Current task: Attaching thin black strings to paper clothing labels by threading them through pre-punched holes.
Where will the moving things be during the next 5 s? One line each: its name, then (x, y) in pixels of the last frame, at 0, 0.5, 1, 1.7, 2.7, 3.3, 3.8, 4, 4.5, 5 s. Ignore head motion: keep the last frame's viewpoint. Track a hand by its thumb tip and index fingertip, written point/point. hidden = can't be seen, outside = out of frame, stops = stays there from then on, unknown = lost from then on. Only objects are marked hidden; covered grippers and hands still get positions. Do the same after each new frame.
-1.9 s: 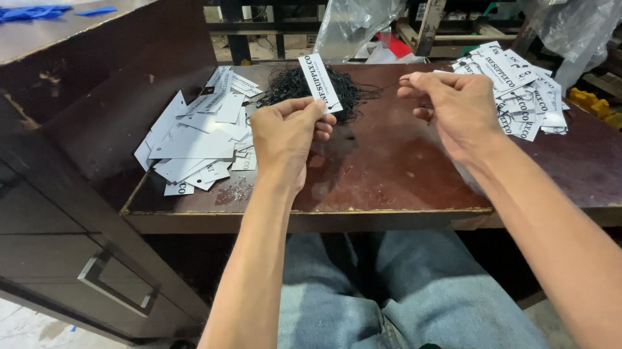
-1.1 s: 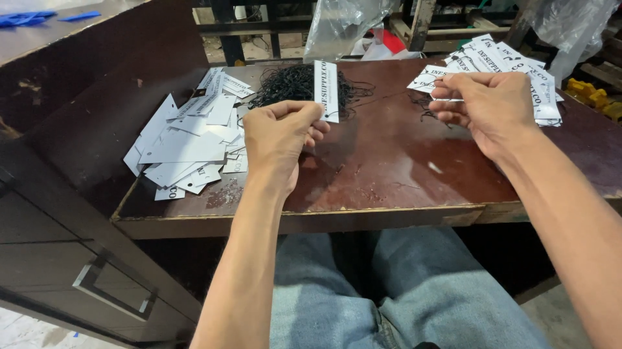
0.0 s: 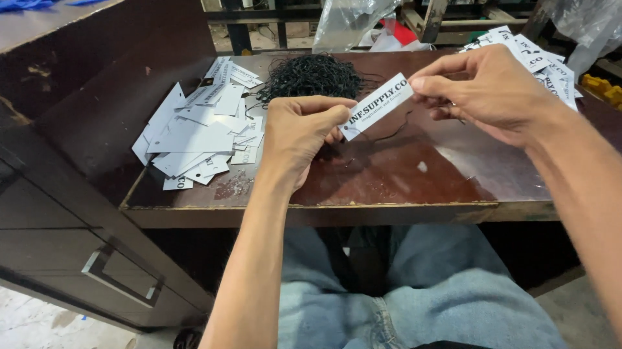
white printed clothing label: (376, 106) (405, 95) (542, 49) (537, 59) stops
thin black string: hidden hidden hidden hidden (366, 90) (366, 87) (359, 107) (359, 112) (366, 116) (372, 119)
left hand: (345, 114)/(358, 103) (353, 92)/(342, 84) (348, 104)/(356, 106) (343, 108)/(355, 116) (338, 107)/(349, 118) (339, 109)/(350, 117) (340, 111)/(351, 114) (354, 121)/(360, 94) (368, 120)/(369, 106) (373, 122)/(380, 121)
right hand: (411, 86)/(405, 93) (442, 106)/(441, 106) (568, 57)/(589, 69) (472, 98)/(482, 103) (369, 92)/(368, 89) (372, 81)/(374, 93) (368, 107)/(357, 105) (361, 109)/(354, 110) (369, 114)/(375, 101) (380, 126)/(364, 108)

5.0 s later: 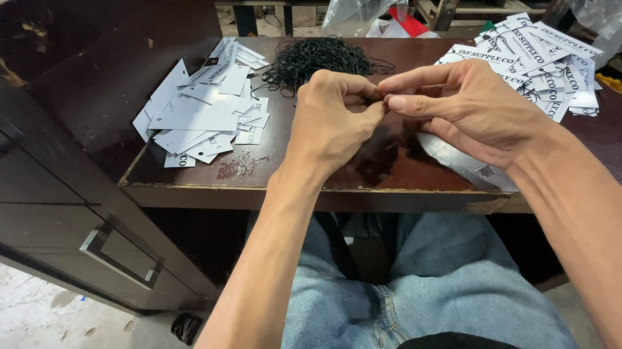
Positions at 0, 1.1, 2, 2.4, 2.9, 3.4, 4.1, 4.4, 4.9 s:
thin black string: (385, 100) (382, 120) (399, 88) (406, 77) (413, 81) (414, 84) (424, 82) (430, 75) (429, 95)
tangled bundle of black strings: (320, 61) (320, 61) (326, 67) (324, 70) (331, 68) (333, 71) (329, 67) (339, 68) (337, 70)
left hand: (386, 103)/(394, 103) (353, 137)/(369, 132) (329, 89)/(326, 96) (290, 81)/(298, 86) (326, 80)/(336, 88) (301, 88)/(320, 63) (366, 89)/(358, 68) (347, 70)/(344, 71) (326, 80)/(344, 57)
right hand: (394, 107)/(377, 89) (404, 98)/(399, 90) (466, 67)/(471, 63) (472, 61)/(481, 56) (479, 68)/(489, 63) (477, 70)/(485, 65) (508, 62)/(516, 61) (528, 66)/(542, 65) (516, 61)/(525, 63)

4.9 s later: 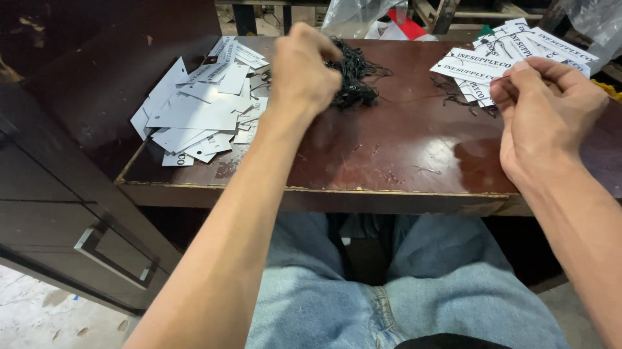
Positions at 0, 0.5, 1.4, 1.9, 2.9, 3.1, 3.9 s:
thin black string: (428, 97) (376, 103) (379, 65) (369, 93) (415, 116) stops
tangled bundle of black strings: (335, 71) (321, 68) (316, 69) (323, 71) (311, 67) stops
left hand: (324, 80)/(343, 58) (341, 91)/(351, 90) (375, 70)/(366, 61) (351, 35)/(348, 46) (218, 53)/(225, 47) (191, 57)/(200, 53) (247, 75)/(231, 66)
right hand: (513, 64)/(522, 66) (384, 93)/(383, 90) (376, 42)/(381, 50) (366, 70)/(365, 77) (398, 74)/(399, 81) (400, 76)/(403, 84) (397, 70)/(398, 78)

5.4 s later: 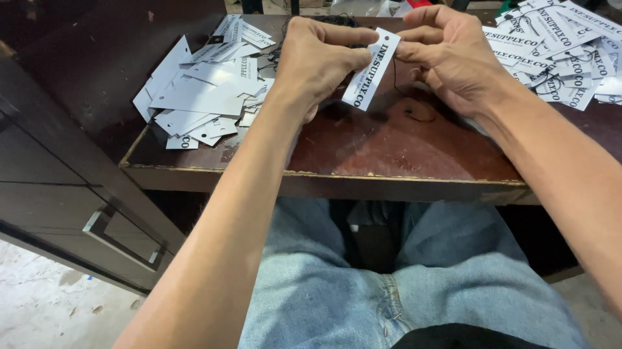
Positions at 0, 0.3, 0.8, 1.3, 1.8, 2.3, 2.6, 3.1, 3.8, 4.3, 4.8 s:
white printed clothing label: (371, 69) (370, 74) (368, 76) (374, 45) (384, 44) (370, 44) (354, 46) (328, 54) (316, 48) (425, 23) (560, 15)
thin black string: (398, 89) (401, 93) (393, 95) (390, 79) (407, 80) (405, 60) (389, 40) (416, 29) (413, 40) outside hidden
left hand: (370, 58)/(381, 39) (369, 65)/(379, 55) (370, 63)/(373, 50) (348, 51)/(348, 50) (350, 51)/(349, 48) (336, 51)/(333, 50) (321, 53)/(319, 52) (298, 60)/(295, 59) (293, 58)/(286, 60) (402, 52)/(397, 47) (349, 74)/(352, 72)
right hand: (389, 44)/(403, 22) (392, 46)/(401, 23) (382, 50)/(385, 45) (401, 29)/(402, 26) (418, 31)/(421, 26) (436, 17)/(439, 14) outside (477, 6)/(486, 5) (477, 41)/(483, 36) (415, 49)/(410, 56) (556, 25)/(557, 39)

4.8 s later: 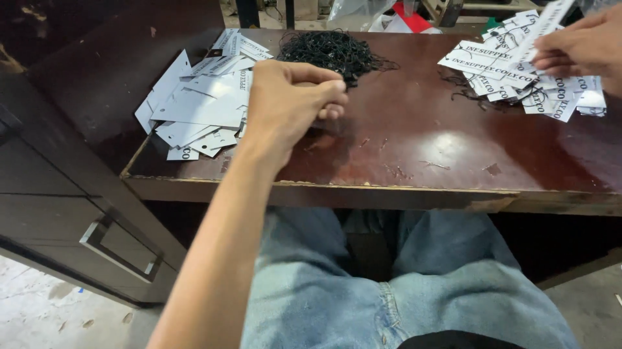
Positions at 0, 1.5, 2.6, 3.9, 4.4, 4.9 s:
white printed clothing label: (542, 32) (533, 44) stops
tangled bundle of black strings: (328, 55) (319, 61) (328, 62) (315, 63) (310, 62) (327, 63)
left hand: (345, 88)/(348, 86) (277, 72)/(286, 79) (308, 97)/(297, 66) (232, 24)/(235, 58) (216, 15)/(225, 35) (238, 13)/(262, 28)
right hand: (539, 41)/(540, 54) (366, 66)/(360, 66) (357, 69)/(348, 71) (336, 68)/(325, 63) (326, 73)/(324, 68) (348, 56)/(346, 48)

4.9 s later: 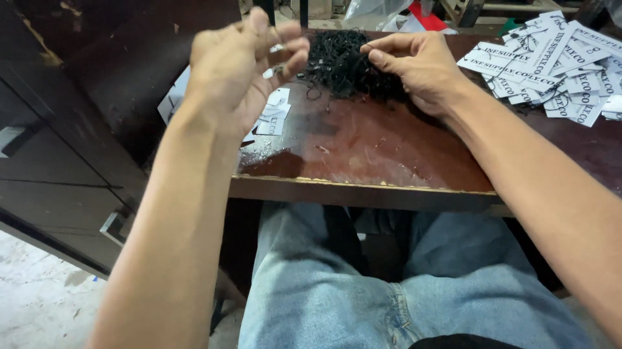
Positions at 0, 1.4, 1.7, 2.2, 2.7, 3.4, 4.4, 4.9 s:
thin black string: (275, 53) (291, 27) (291, 16) (263, 22) (287, 42) (307, 72) (333, 112) (307, 115)
tangled bundle of black strings: (346, 64) (355, 59) (353, 54) (355, 57) (355, 52) (358, 43) stops
left hand: (262, 13)/(283, 28) outside/(295, 19) outside/(287, 12) outside/(252, 10) (272, 14)/(281, 33) (287, 50)/(288, 64) (341, 94)/(326, 85) (283, 92)/(277, 78)
right hand: (366, 57)/(364, 49) (376, 58)/(376, 61) (389, 58)/(368, 61) (401, 61)/(390, 57) (365, 88)/(365, 89) (369, 61)/(364, 53) (343, 102)/(333, 93) (315, 95)/(307, 85)

